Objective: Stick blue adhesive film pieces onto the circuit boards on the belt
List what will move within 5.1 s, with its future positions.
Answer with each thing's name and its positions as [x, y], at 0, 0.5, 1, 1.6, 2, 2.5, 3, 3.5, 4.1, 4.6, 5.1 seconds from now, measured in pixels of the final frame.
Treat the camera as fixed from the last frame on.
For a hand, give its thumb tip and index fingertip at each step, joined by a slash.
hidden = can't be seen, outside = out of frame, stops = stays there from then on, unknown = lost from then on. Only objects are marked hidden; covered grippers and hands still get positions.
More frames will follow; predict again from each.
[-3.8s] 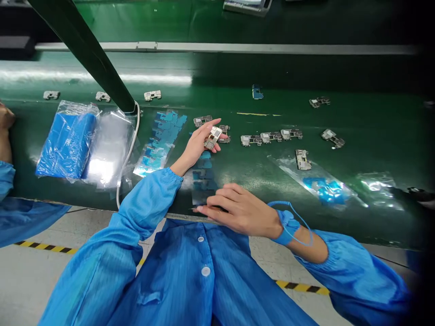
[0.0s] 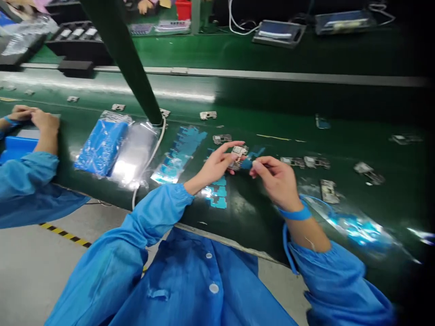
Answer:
blue adhesive film piece: [251, 160] [242, 162] [254, 157] [242, 162] [242, 161] stops
left hand: [243, 154]/[243, 142] [241, 150]/[247, 150] [238, 148]/[249, 150] [241, 149]/[250, 151] [243, 149]/[251, 151] [243, 150]/[251, 152] [242, 149]/[251, 151] [243, 152]/[251, 153] [245, 152]/[251, 153] [243, 153]/[250, 152] [248, 167]/[248, 150]
right hand: [251, 163]/[251, 166] [244, 168]/[245, 172] [256, 163]/[256, 168] [247, 170]/[248, 173] [247, 170]/[247, 172] [246, 170]/[248, 173] [246, 170]/[248, 172] [247, 170]/[248, 173] [246, 170]/[248, 173] [247, 169]/[249, 174] [243, 168]/[247, 172]

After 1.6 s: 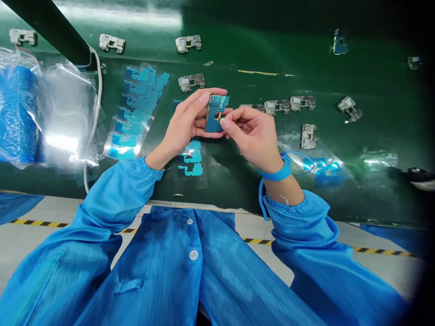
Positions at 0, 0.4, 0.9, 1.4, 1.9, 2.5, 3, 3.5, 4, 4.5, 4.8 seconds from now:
metal-shielded circuit board: [215, 114] [214, 114] [215, 114] [215, 114] [215, 115] [215, 115] [217, 114] [225, 110] [225, 110] [227, 110] [229, 104]
blue adhesive film piece: [216, 113] [215, 113] [215, 114] [215, 114] [215, 114] [215, 115] [218, 114] [225, 110] [225, 110] [226, 110] [229, 104]
left hand: [212, 90]/[226, 94] [214, 90]/[227, 94] [214, 91]/[227, 94] [213, 91]/[227, 94] [214, 94]/[226, 96] [217, 94]/[227, 97] [215, 96]/[226, 96] [223, 118]/[223, 93] [216, 107]/[223, 92] [226, 125]/[223, 92] [230, 120]/[221, 85]
right hand: [221, 122]/[223, 128] [220, 123]/[223, 127] [220, 123]/[223, 127] [220, 123]/[223, 127] [221, 123]/[223, 127] [220, 123]/[224, 128] [221, 122]/[224, 128] [217, 121]/[223, 126] [216, 121]/[223, 126] [217, 122]/[223, 126] [230, 112]/[227, 121]

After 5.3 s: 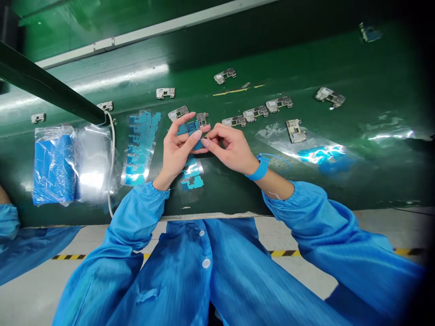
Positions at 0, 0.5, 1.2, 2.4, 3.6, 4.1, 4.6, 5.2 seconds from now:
metal-shielded circuit board: [194, 134] [189, 141] [233, 89] [233, 89] [233, 89] [233, 89] [233, 89] hidden
blue adhesive film piece: [194, 134] [189, 141] [233, 89] [233, 89] [233, 89] [233, 89] [233, 89] hidden
metal-shielded circuit board: [165, 92] [165, 92] [165, 92] [185, 133] [194, 134] [202, 138] stops
blue adhesive film piece: hidden hidden hidden [189, 182] [202, 127] [204, 137] [202, 140] [202, 141]
left hand: [202, 131]/[195, 116] [203, 133]/[199, 130] [188, 129]/[190, 120] [196, 131]/[191, 127] [200, 132]/[199, 122] [206, 135]/[205, 120] [198, 129]/[207, 125] [198, 128]/[208, 126]
right hand: [200, 141]/[209, 148] [198, 144]/[206, 148] [221, 71]/[225, 63] [196, 188]/[188, 175] [202, 137]/[211, 134] [205, 146]/[213, 144] [204, 150]/[212, 149] [205, 151]/[213, 149]

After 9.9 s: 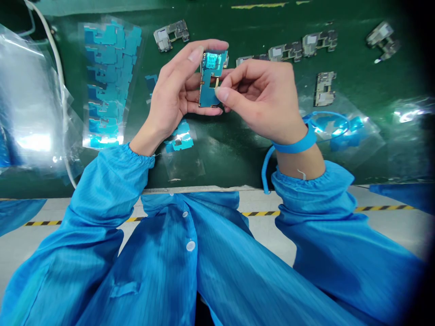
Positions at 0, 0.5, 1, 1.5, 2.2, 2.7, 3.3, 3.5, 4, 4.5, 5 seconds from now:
metal-shielded circuit board: [211, 79] [211, 79] [212, 79] [212, 79] [213, 75] [196, 48] [195, 68] [197, 74] [196, 71] [198, 69] outside
blue adhesive film piece: [211, 79] [212, 78] [212, 78] [212, 79] [214, 74] [196, 48] [195, 68] [197, 74] [196, 71] [198, 69] outside
left hand: [213, 45]/[226, 50] [212, 55]/[224, 49] [201, 45]/[224, 48] [202, 46]/[225, 49] [223, 93]/[222, 43] [212, 75]/[192, 8] [206, 82]/[200, 39] [206, 89]/[205, 49] [209, 83]/[202, 45] [218, 59]/[208, 40] [188, 35]/[180, 13]
right hand: [210, 96]/[223, 101] [214, 93]/[224, 100] [216, 93]/[224, 98] [214, 95]/[224, 99] [211, 93]/[226, 95] [232, 73]/[227, 81] [219, 102]/[212, 105] [222, 100]/[214, 104] [223, 100]/[216, 102] [203, 97]/[207, 110] outside/[229, 32]

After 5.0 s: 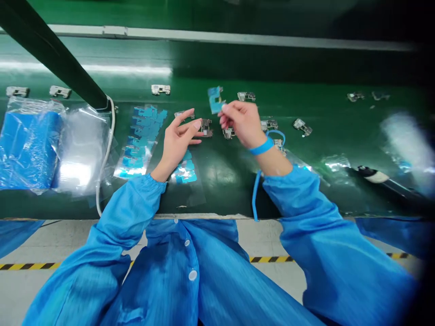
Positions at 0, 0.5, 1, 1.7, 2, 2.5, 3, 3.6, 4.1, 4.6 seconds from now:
metal-shielded circuit board: [216, 100] [218, 91] [219, 82] [219, 82] [219, 82] [219, 82] [219, 82] [219, 82] hidden hidden
blue adhesive film piece: [216, 100] [218, 91] [219, 82] [219, 82] [219, 82] [219, 82] [219, 82] [219, 82] hidden hidden
metal-shielded circuit board: [160, 89] [147, 89] [152, 114] [190, 131] [190, 122] [191, 120] [202, 123] [203, 134] [201, 137] [200, 139]
blue adhesive film piece: hidden hidden hidden [181, 172] [191, 155] [208, 126] [215, 125] [204, 135] stops
left hand: [201, 124]/[196, 112] [172, 114]/[175, 108] [180, 110]/[191, 102] [202, 125]/[202, 131] [199, 123]/[198, 112] [206, 132]/[199, 113] [199, 126]/[200, 114] [202, 122]/[209, 124] [202, 125]/[210, 126] [203, 126]/[210, 126]
right hand: [219, 104]/[220, 119] [160, 97]/[163, 89] [185, 119]/[190, 121] [195, 176]/[189, 177] [207, 157]/[208, 157] [210, 134]/[214, 134] [218, 132]/[218, 137] [205, 142]/[212, 146] stops

